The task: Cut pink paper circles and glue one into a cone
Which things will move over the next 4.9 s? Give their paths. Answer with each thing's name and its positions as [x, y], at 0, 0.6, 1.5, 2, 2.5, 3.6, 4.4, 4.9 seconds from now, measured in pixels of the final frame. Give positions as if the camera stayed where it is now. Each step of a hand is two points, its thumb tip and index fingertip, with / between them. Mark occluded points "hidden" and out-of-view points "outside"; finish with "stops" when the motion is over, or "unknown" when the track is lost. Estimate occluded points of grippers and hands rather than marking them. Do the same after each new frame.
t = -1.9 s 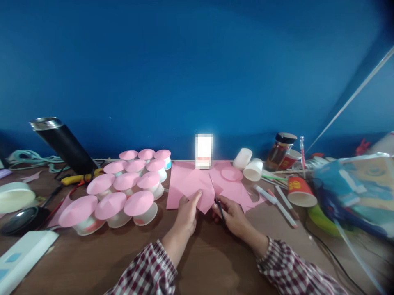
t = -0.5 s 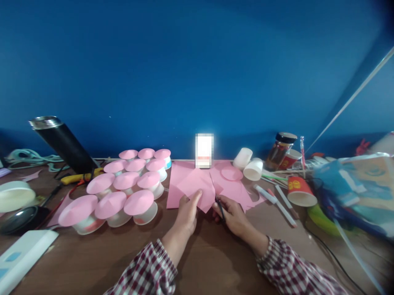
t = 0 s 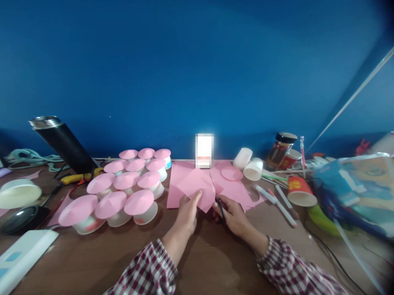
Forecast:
black-handled scissors: [218, 203] [218, 203] [218, 203] [220, 196] [229, 199] [228, 196] [226, 194] [225, 194]
left hand: [204, 189]/[201, 193] [204, 189]/[199, 192] [204, 189]/[201, 193] [200, 188]/[196, 191] [193, 187]/[190, 188] [201, 189]/[198, 190] [206, 192]/[201, 196] [205, 198]/[198, 195]
right hand: [213, 204]/[210, 204] [213, 204]/[210, 204] [213, 204]/[211, 206] [214, 201]/[214, 193] [224, 201]/[225, 193] stops

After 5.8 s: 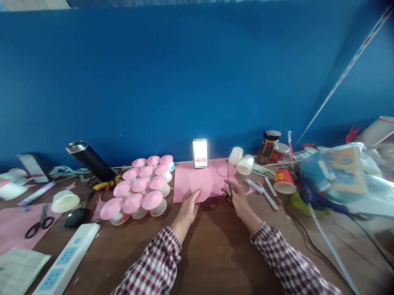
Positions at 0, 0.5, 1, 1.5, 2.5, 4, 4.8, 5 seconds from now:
black-handled scissors: [229, 184] [226, 189] [224, 187] [222, 186] [210, 207] stops
small pink paper piece: [200, 185] [207, 193] [206, 188] [204, 188] [197, 188] stops
left hand: [202, 193]/[198, 191] [199, 194]/[202, 193] [201, 194]/[200, 193] [207, 197]/[203, 197] stops
right hand: [224, 185]/[223, 181] [220, 191]/[223, 184] [217, 187]/[221, 183] [215, 187]/[219, 181] [205, 210]/[202, 206] stops

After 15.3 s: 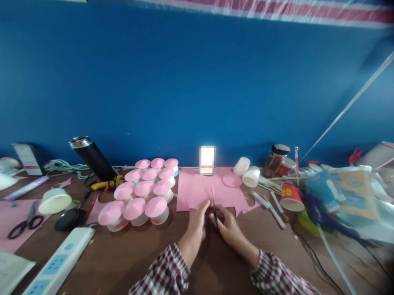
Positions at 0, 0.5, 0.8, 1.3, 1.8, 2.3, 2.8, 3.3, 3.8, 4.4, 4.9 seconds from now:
black-handled scissors: [215, 211] [210, 204] [210, 205] [209, 204] [210, 204] [210, 204] [210, 204] [211, 204] [214, 206] stops
right hand: [209, 216]/[209, 211] [207, 211]/[205, 204] [207, 210]/[206, 205] [207, 210]/[206, 206] [208, 210]/[205, 206] [207, 210]/[206, 205] [207, 210]/[206, 206] [207, 211]/[206, 206] [209, 210]/[207, 205] stops

